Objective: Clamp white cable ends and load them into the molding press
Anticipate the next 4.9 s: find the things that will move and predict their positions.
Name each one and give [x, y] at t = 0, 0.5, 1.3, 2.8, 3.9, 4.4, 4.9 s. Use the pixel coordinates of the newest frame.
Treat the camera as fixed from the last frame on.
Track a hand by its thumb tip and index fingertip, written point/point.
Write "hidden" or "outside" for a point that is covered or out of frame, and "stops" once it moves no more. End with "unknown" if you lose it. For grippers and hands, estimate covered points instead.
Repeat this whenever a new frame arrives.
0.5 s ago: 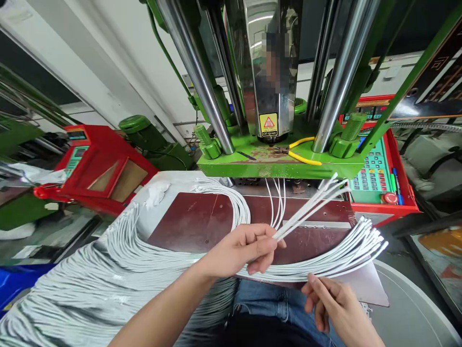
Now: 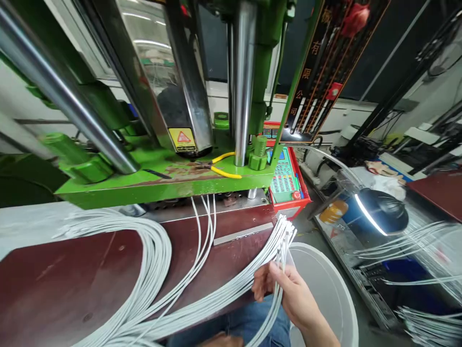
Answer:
flat metal clamp bar: [244, 233] [244, 233] [244, 233] [279, 250] [283, 250] [281, 247] [289, 231]
bunch of four white cables: [277, 294] [285, 278] [285, 295] [273, 296] stops
right hand: [272, 264]/[256, 278] [279, 269]/[257, 278] [284, 261]/[270, 250] [277, 245]/[264, 238] [280, 245]/[267, 241] [279, 243]/[266, 238] [291, 233]/[279, 222]

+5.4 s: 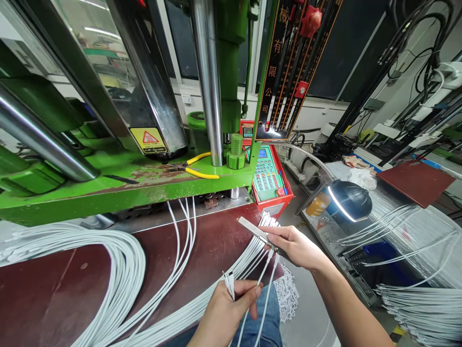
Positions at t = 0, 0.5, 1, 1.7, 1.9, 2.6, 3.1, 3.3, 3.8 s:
flat metal clamp bar: [263, 237] [266, 238] [263, 239] [262, 240] [258, 244] [263, 240] [260, 243] [259, 243] [242, 229]
bunch of four white cables: [253, 296] [251, 296] [250, 294] [253, 293] [253, 292] [258, 290] [258, 286] [258, 286] [249, 267]
left hand: [262, 284]/[261, 318] [257, 278]/[253, 315] [257, 279]/[252, 316] [251, 270]/[249, 288] [255, 270]/[251, 289] [245, 263]/[248, 277] [248, 268]/[244, 292] [247, 267]/[243, 291] [218, 254]/[220, 252]
right hand: [266, 234]/[255, 230] [266, 233]/[255, 230] [264, 237]/[254, 232] [266, 238]/[255, 232] [262, 243]/[251, 238] [266, 241]/[254, 235] [263, 242]/[251, 236] [262, 244]/[249, 237] [247, 238]/[236, 230]

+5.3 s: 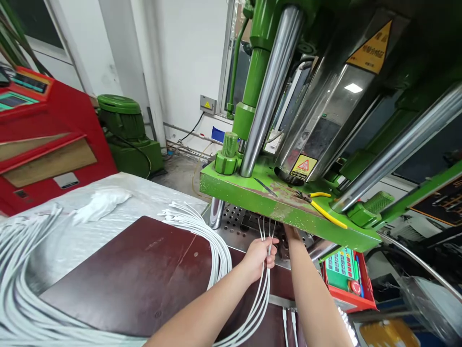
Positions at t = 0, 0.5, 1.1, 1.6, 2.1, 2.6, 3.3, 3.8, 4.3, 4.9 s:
flat metal clamp bar: hidden hidden [277, 254] [308, 329] [311, 346] outside outside [322, 277] [276, 270] [282, 273]
bunch of four white cables: [290, 330] [290, 330] [290, 330] [290, 330] [290, 330] [290, 330] [290, 330] [290, 330] [290, 330] outside
bunch of four white cables: [266, 260] [266, 256] [288, 314] outside outside outside outside [252, 306] [205, 233] hidden
left hand: [272, 239]/[278, 241] [272, 239]/[278, 240] [290, 307]/[290, 314] [285, 295]/[283, 309] [294, 307]/[290, 332] [302, 324]/outside outside unknown

